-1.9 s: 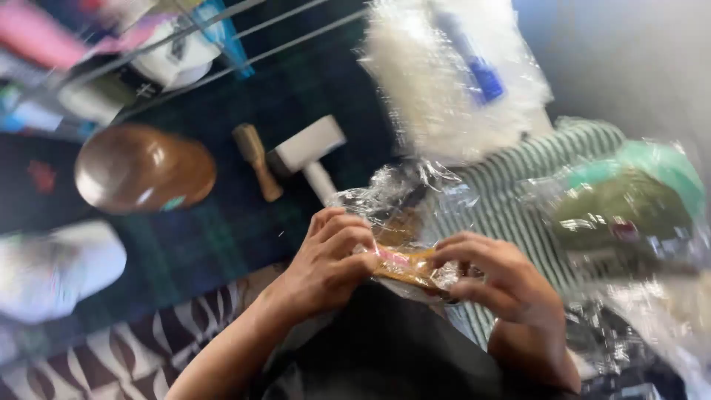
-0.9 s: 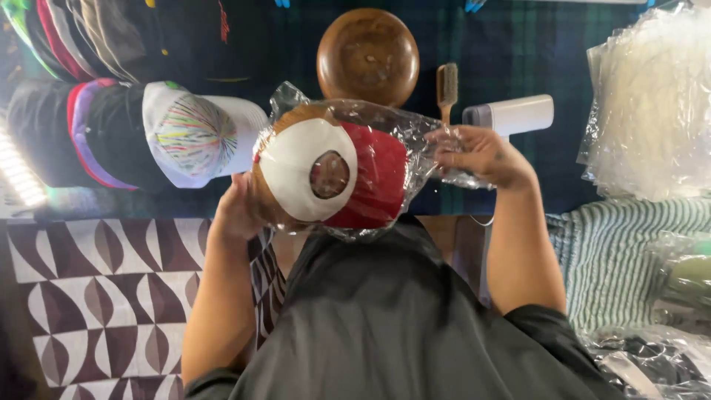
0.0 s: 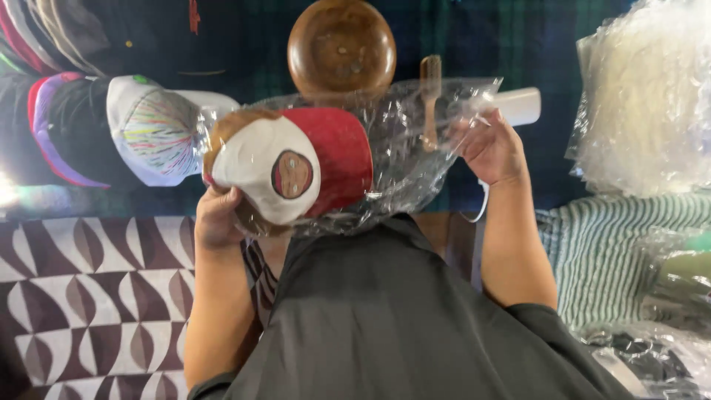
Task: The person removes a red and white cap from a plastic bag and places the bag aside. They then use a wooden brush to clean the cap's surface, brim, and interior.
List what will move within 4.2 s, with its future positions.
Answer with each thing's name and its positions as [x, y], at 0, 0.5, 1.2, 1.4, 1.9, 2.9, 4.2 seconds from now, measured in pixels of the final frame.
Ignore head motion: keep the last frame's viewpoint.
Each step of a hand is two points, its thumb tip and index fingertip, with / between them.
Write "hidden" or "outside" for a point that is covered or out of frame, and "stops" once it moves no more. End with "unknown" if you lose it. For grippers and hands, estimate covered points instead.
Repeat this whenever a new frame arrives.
red, white and tan cap: [289, 167] [273, 148] [267, 138] [277, 136] [271, 130] [305, 138] [298, 91]
clear plastic bag: [344, 159] [351, 148] [343, 140] [350, 138] [335, 118] [367, 134] [369, 96]
left hand: [240, 181]/[245, 161] [231, 168]/[232, 148] [219, 162]/[222, 137] [229, 159]/[230, 136] [220, 160]/[217, 137] [269, 188]/[256, 171] [431, 125]/[419, 98]
right hand: [497, 110]/[487, 115] [484, 152]/[484, 147] [474, 137]/[470, 141] [477, 126]/[477, 139] [448, 136]/[466, 131] [523, 136]/[520, 142] [493, 143]/[496, 120]

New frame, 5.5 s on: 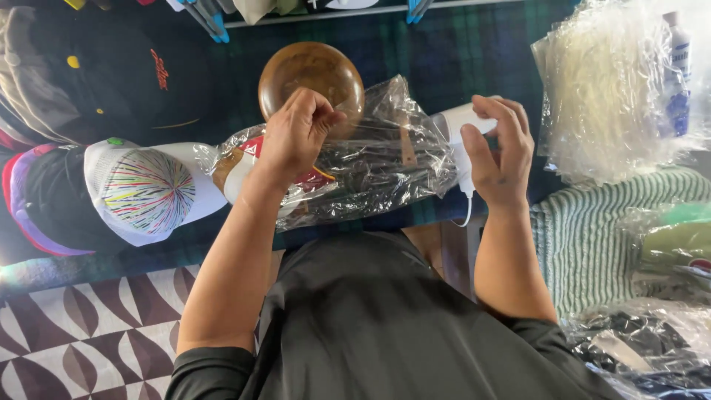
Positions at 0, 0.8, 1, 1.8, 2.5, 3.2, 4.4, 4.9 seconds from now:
red, white and tan cap: [253, 172] [253, 172] [253, 172] [253, 172] [253, 172] [253, 172] [253, 172] [275, 199]
clear plastic bag: [339, 164] [336, 161] [337, 157] [344, 148] [338, 150] [338, 138] [345, 166] [346, 174]
left hand: [343, 112]/[326, 113] [353, 117]/[334, 122] [334, 118]/[318, 125] [361, 103]/[336, 77] [388, 155]/[387, 167] [379, 157]/[379, 169] [393, 204]/[394, 203] [234, 196]/[235, 196]
right hand: [466, 125]/[477, 98] [408, 104]/[415, 111] [446, 86]/[443, 90] [438, 103]/[439, 107] [434, 105]/[436, 114] [433, 74]/[423, 95] [429, 201]/[402, 168] [348, 216]/[334, 182]

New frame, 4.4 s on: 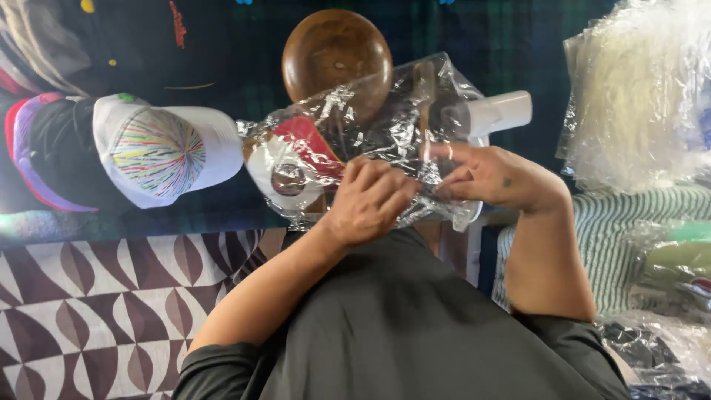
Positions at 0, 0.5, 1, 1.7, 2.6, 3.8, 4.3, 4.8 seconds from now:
red, white and tan cap: [292, 163] [287, 173] [302, 183] [402, 174] [409, 169] stops
clear plastic bag: [367, 144] [361, 155] [355, 178] [319, 168] [285, 146] [304, 101] [336, 111] [358, 126]
left hand: [414, 188]/[414, 188] [243, 166]/[243, 167] [269, 186]/[265, 181] [179, 185]/[183, 197] [149, 224]/[143, 166] [218, 164]/[227, 120] [268, 179]/[185, 127] [284, 205]/[197, 138]
right hand: [449, 190]/[424, 152] [360, 198]/[348, 162] [344, 179]/[351, 140] [467, 154]/[466, 150] [493, 163]/[506, 104] [422, 150]/[419, 121] [465, 145]/[468, 135] [475, 196]/[502, 148]

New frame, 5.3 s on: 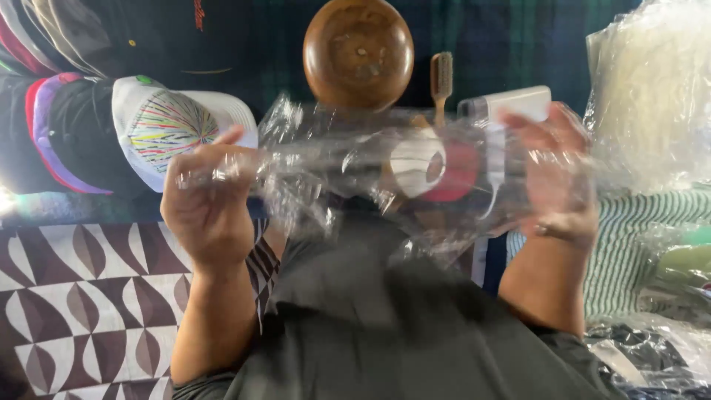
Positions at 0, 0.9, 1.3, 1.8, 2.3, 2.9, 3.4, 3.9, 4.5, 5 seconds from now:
clear plastic bag: [383, 178] [381, 116] outside outside [368, 3] [360, 7] stops
round wooden hat block: [358, 53] [358, 53] [358, 53] [358, 53] [358, 53] [358, 53] [358, 53] [358, 53] [365, 68] [359, 95]
left hand: [245, 164]/[231, 168] [278, 107]/[267, 84] outside [262, 15]/outside outside [336, 23]/[327, 4] [329, 13]/outside [316, 3]/outside [302, 78]/[313, 50] [293, 104]/[301, 79]
right hand: [535, 227]/[552, 108] [489, 105]/[488, 95] outside [424, 17]/outside [412, 14]/[403, 5] [390, 13]/outside [396, 2]/outside [402, 7]/outside [410, 60]/[409, 35] [437, 84]/[426, 67]

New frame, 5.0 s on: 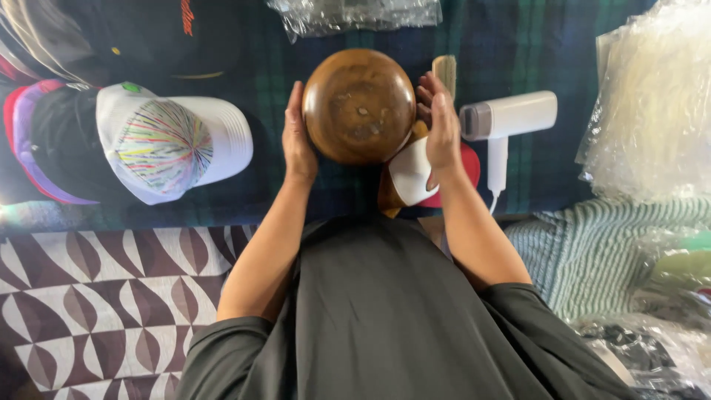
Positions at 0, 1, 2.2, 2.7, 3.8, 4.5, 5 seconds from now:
red, white and tan cap: [420, 172] [517, 187] [377, 173] [370, 129] [361, 129] [360, 128] [354, 130]
left hand: [289, 113]/[298, 86] [364, 210]/[371, 193] [301, 158]/[331, 151] [312, 61]/[325, 70] [323, 168]/[318, 153] [317, 164]/[310, 152] [323, 80]/[335, 55]
right hand: [441, 96]/[429, 75] [601, 223]/[622, 180] [429, 143]/[433, 115] [436, 66]/[421, 56] [421, 61]/[392, 59] [398, 157]/[414, 125] [405, 86]/[394, 59]

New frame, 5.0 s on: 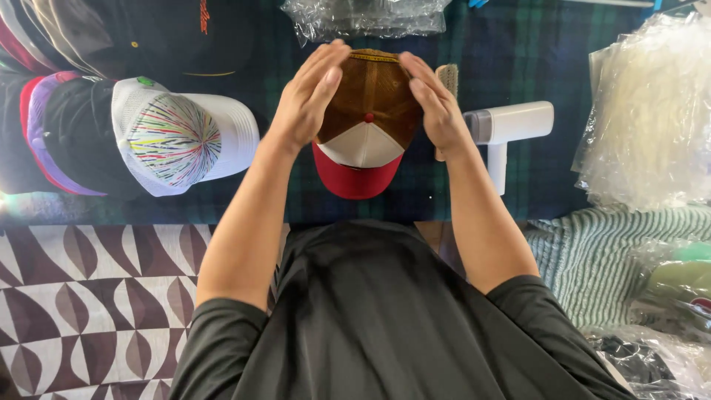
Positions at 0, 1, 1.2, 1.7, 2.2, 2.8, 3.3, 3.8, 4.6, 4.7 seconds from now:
red, white and tan cap: [362, 124] [376, 113] [375, 113] [370, 113] [371, 113] [366, 111] [370, 112] [366, 113] stops
wooden brush: [447, 94] [447, 94] [447, 94] [447, 94] [447, 94] [440, 102] [482, 112] [491, 131] [475, 98] [507, 53]
left hand: [336, 71]/[347, 50] [317, 70]/[332, 52] [322, 63]/[326, 53] [349, 33]/[356, 33] [346, 23]/[365, 35] [329, 156]/[327, 147] [328, 163]/[328, 156] stops
right hand: [413, 82]/[403, 58] [438, 79]/[422, 59] [434, 80]/[415, 68] [427, 57]/[405, 45] [431, 53]/[408, 42] [443, 134]/[451, 122] [473, 114]/[483, 85] [454, 141]/[468, 117] [425, 153]/[428, 131] [434, 104]/[435, 81]

